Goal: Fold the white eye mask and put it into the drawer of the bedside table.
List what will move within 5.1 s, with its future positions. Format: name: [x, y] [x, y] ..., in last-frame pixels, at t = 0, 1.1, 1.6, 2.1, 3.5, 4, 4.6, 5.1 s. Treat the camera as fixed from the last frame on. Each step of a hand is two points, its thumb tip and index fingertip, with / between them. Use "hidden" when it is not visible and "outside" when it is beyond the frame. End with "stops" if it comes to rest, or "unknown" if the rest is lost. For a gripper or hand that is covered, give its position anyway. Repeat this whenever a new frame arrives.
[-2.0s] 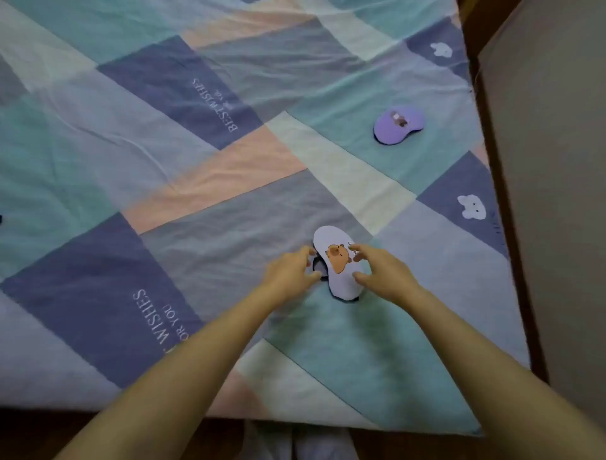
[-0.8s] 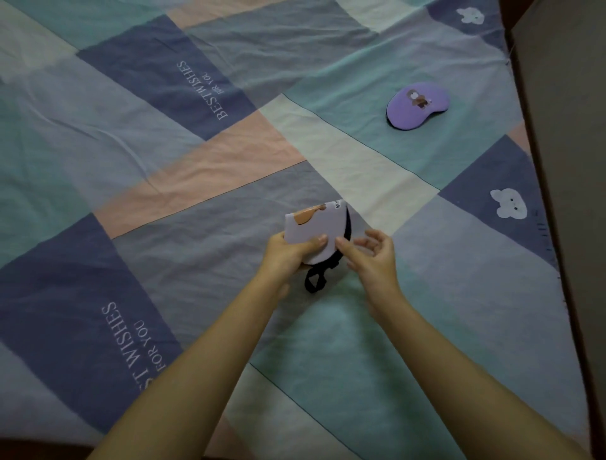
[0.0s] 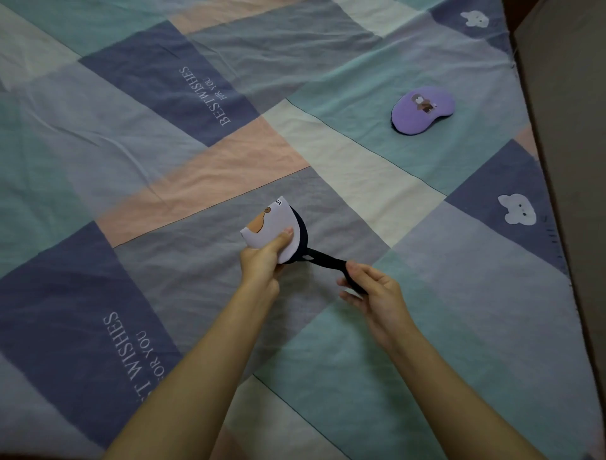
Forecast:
white eye mask with cartoon print: [275, 230] [298, 242] [327, 270] [330, 281] outside outside outside outside
left hand: [292, 230]/[276, 226] [313, 243]/[303, 223] [334, 279]/[339, 256] [344, 276]/[335, 262] outside outside outside outside
right hand: [344, 265]/[340, 269] [349, 252]/[359, 226] [323, 281]/[341, 239] [330, 291]/[343, 273] outside outside unknown

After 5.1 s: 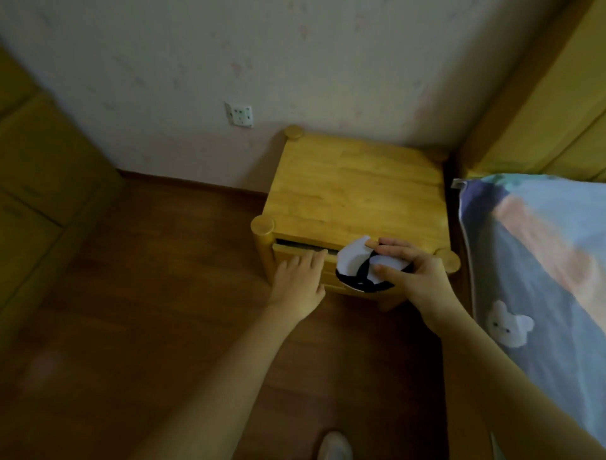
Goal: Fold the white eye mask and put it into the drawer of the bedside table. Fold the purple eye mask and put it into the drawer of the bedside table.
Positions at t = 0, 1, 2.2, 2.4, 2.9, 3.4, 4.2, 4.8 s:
white eye mask with cartoon print: [369, 265] [373, 289] [375, 300] [375, 308] [374, 317] [374, 317] hidden hidden
wooden bedside table drawer: [331, 266] [339, 293] [334, 302] [334, 302] [334, 302] [334, 302] hidden hidden
left hand: [324, 279]/[323, 243] [329, 273]/[327, 262] [337, 277]/[346, 241] [336, 278]/[346, 241] [348, 268]/[354, 236] [561, 320]/[586, 279] outside outside
right hand: [374, 269]/[373, 251] [374, 289]/[376, 275] [368, 308]/[370, 302] [363, 318]/[373, 308] [383, 292]/[385, 277] outside outside outside

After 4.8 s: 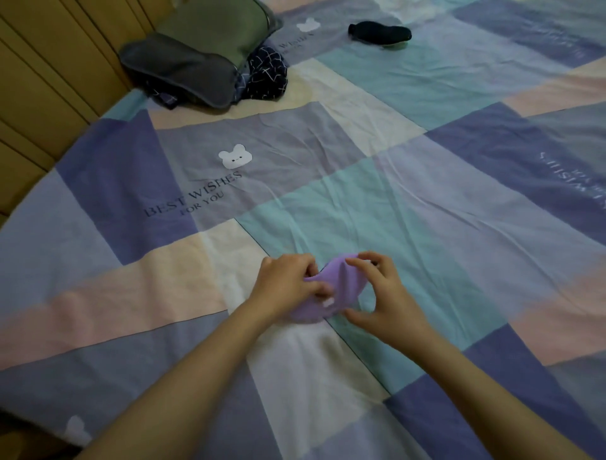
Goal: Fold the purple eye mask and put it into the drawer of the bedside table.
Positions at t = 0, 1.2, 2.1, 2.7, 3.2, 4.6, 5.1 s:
purple eye mask: [329, 289] [339, 280] [287, 243] [290, 241] [330, 269] [201, 319] [93, 336]
left hand: [332, 285]/[309, 279] [342, 275]/[337, 251] [303, 245]/[276, 228] [304, 245]/[278, 229] [333, 273]/[325, 242] [232, 306]/[232, 247] [109, 322]/[110, 292]
right hand: [341, 312]/[346, 260] [353, 276]/[401, 229] [395, 251]/[369, 245] [370, 272]/[374, 245] [335, 288]/[351, 239] [244, 326]/[207, 306] [148, 355]/[125, 317]

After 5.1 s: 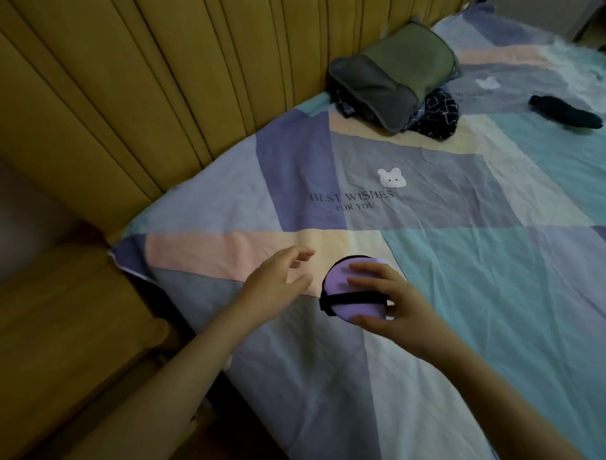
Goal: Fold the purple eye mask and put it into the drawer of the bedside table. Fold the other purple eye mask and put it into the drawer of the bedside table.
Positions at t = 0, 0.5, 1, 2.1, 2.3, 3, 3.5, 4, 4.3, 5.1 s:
purple eye mask: [356, 289] [163, 430] outside outside outside outside hidden hidden hidden hidden
left hand: [310, 277]/[317, 254] [146, 427]/[146, 384] outside outside outside outside unknown
right hand: [351, 319]/[343, 281] [201, 393]/[174, 377] outside outside/[100, 457] outside/[92, 456] outside unknown

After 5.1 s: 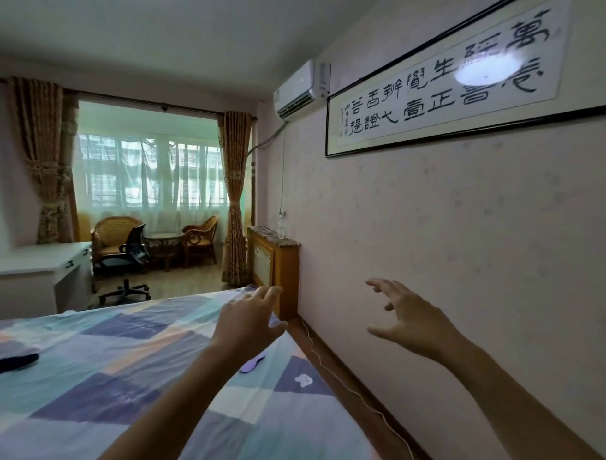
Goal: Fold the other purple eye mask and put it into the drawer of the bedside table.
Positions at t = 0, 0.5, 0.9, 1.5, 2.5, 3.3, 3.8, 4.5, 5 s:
purple eye mask: [251, 363] [251, 363] [251, 363] [251, 363] [251, 363] [236, 351] [231, 353] [233, 358] [248, 350]
left hand: [292, 315]/[287, 278] [394, 282]/[385, 259] [381, 272]/[371, 256] [339, 256]/[330, 246] [239, 318]/[227, 319] [236, 347]/[230, 350] [229, 354]/[223, 362] [234, 355]/[226, 363] [248, 344]/[248, 350]
right hand: [366, 327]/[364, 277] [444, 285]/[438, 258] [413, 263]/[403, 243] [361, 247]/[352, 234] [245, 310]/[232, 310] [233, 344]/[224, 341] [231, 329]/[237, 330] [234, 337]/[227, 335] [249, 343]/[235, 343]

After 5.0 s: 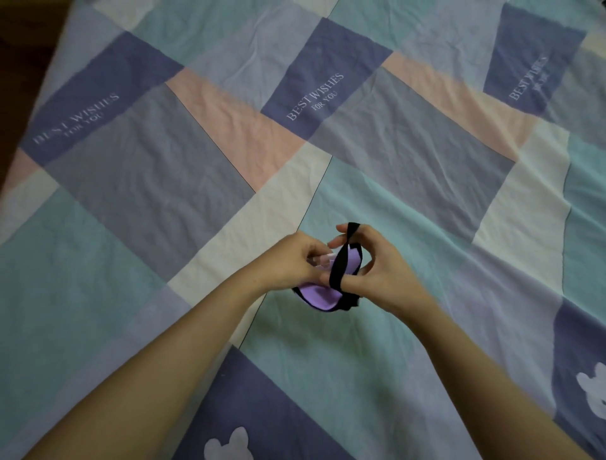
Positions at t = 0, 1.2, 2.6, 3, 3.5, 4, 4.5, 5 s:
purple eye mask: [331, 280] [304, 215] hidden hidden hidden hidden hidden hidden
left hand: [339, 280]/[315, 277] [284, 192]/[282, 186] unknown
right hand: [322, 277]/[337, 229] [311, 232]/[306, 223] unknown

